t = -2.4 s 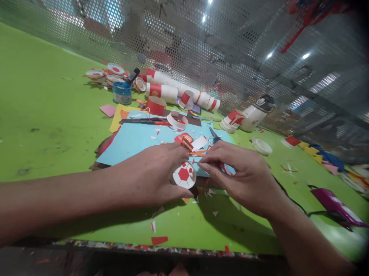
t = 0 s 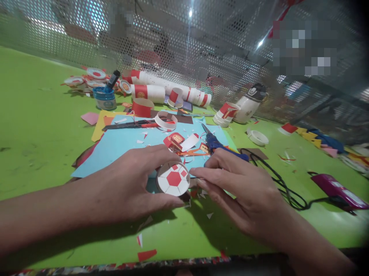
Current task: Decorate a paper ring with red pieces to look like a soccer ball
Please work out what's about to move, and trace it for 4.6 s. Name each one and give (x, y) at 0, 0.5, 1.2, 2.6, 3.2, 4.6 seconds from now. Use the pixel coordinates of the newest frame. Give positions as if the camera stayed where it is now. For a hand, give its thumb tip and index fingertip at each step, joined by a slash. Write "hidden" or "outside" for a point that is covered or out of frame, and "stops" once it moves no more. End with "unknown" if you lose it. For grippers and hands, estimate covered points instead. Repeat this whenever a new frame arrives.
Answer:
round paper soccer ball with red patches: (174, 179) (173, 179) (174, 183) (163, 169) stops
left hand: (181, 197)/(183, 168) (182, 200)/(183, 166) (180, 201)/(180, 176) (170, 183)/(169, 161) (170, 183)/(169, 161) (170, 184)/(169, 166)
right hand: (202, 181)/(205, 196) (200, 187)/(197, 196) (190, 182)/(184, 187) (189, 163)/(183, 166) (193, 156)/(185, 161) (186, 151)/(187, 155)

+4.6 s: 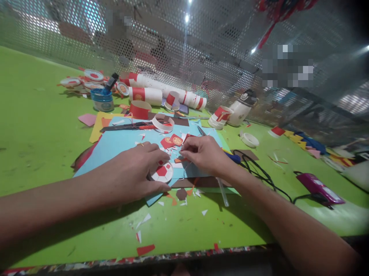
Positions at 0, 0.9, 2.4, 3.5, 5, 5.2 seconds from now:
right hand: (183, 152)/(183, 156) (186, 151)/(186, 156) (186, 188)/(184, 195) (184, 181)/(180, 188) (186, 177)/(186, 184) (186, 177)/(178, 176)

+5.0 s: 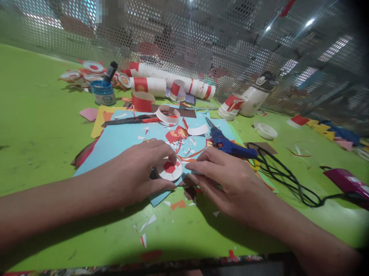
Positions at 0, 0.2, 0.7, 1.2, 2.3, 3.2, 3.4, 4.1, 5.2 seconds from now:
round paper soccer ball with red patches: (170, 168) (170, 169) (171, 173) (171, 173) (171, 174) (171, 174) (171, 175) (170, 173) (177, 174)
left hand: (171, 180)/(171, 167) (172, 183)/(175, 157) (169, 187)/(182, 155) (169, 186)/(183, 157) (170, 187)/(183, 157) (170, 186)/(184, 156) (170, 186)/(184, 156) (169, 187)/(183, 154) (174, 187)/(191, 138)
right hand: (195, 175)/(194, 183) (194, 176)/(185, 173) (194, 174)/(180, 178) (195, 175)/(179, 180) (201, 181)/(189, 187) (199, 181)/(185, 184) (198, 180)/(185, 183) (204, 177)/(199, 187) (188, 172)/(191, 180)

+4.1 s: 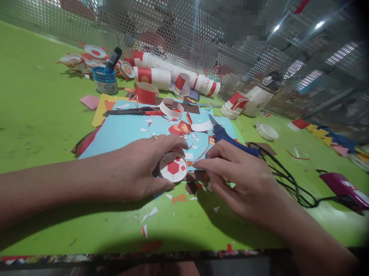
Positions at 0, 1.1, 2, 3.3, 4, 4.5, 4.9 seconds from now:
round paper soccer ball with red patches: (173, 167) (181, 168) (186, 172) (178, 161) (182, 165) stops
left hand: (171, 180)/(186, 149) (177, 180)/(199, 132) (186, 189)/(204, 130) (185, 176)/(186, 146) (181, 182)/(180, 154) (181, 182)/(183, 155) (181, 186)/(183, 159)
right hand: (207, 172)/(201, 182) (192, 166)/(194, 175) (188, 159)/(195, 179) (185, 158)/(188, 172) (192, 160)/(190, 169) (193, 156)/(183, 158) (196, 158)/(185, 158)

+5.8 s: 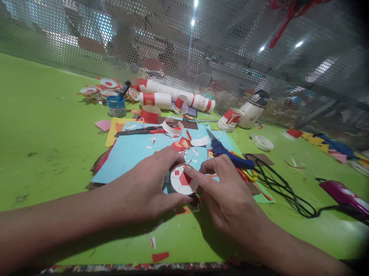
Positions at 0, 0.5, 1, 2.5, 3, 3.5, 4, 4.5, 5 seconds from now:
round paper soccer ball with red patches: (184, 179) (185, 178) (184, 177) (185, 175) (188, 176) (175, 156) (175, 157) (173, 155) (167, 136)
left hand: (189, 194)/(184, 172) (190, 192)/(187, 171) (190, 192)/(185, 171) (190, 191)/(185, 166) (193, 198)/(192, 161) (179, 169)/(180, 147) (181, 172)/(180, 149) (179, 167)/(179, 141) (177, 149)/(171, 127)
right hand: (205, 183)/(186, 171) (206, 183)/(185, 171) (219, 175)/(199, 160) (210, 169)/(201, 155) (200, 174)/(189, 164) (206, 178)/(206, 185) (203, 202)/(202, 212) (215, 160)/(211, 165) (226, 147)/(222, 151)

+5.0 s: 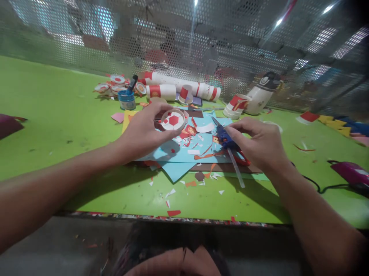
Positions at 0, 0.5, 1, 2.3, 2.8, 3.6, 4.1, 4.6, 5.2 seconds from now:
round paper soccer ball with red patches: (173, 120) (168, 120) (162, 113) (173, 131) (172, 133) (174, 140) (176, 141) stops
blue hot glue gun: (228, 139) (228, 139) (228, 139) (229, 140) (235, 133) (215, 139) (215, 141) (217, 140) (217, 138)
left hand: (183, 131)/(177, 113) (178, 129)/(170, 116) (173, 120)/(165, 111) (175, 141)/(177, 124) (176, 142)/(175, 126) (179, 149)/(170, 136) (180, 152)/(171, 139) stops
right hand: (228, 129)/(224, 133) (221, 134)/(216, 134) (199, 150)/(195, 154) (241, 148)/(230, 138) (241, 139)/(235, 132) (214, 146)/(209, 152) (214, 146)/(205, 153) (215, 151)/(207, 159) (212, 145)/(198, 147)

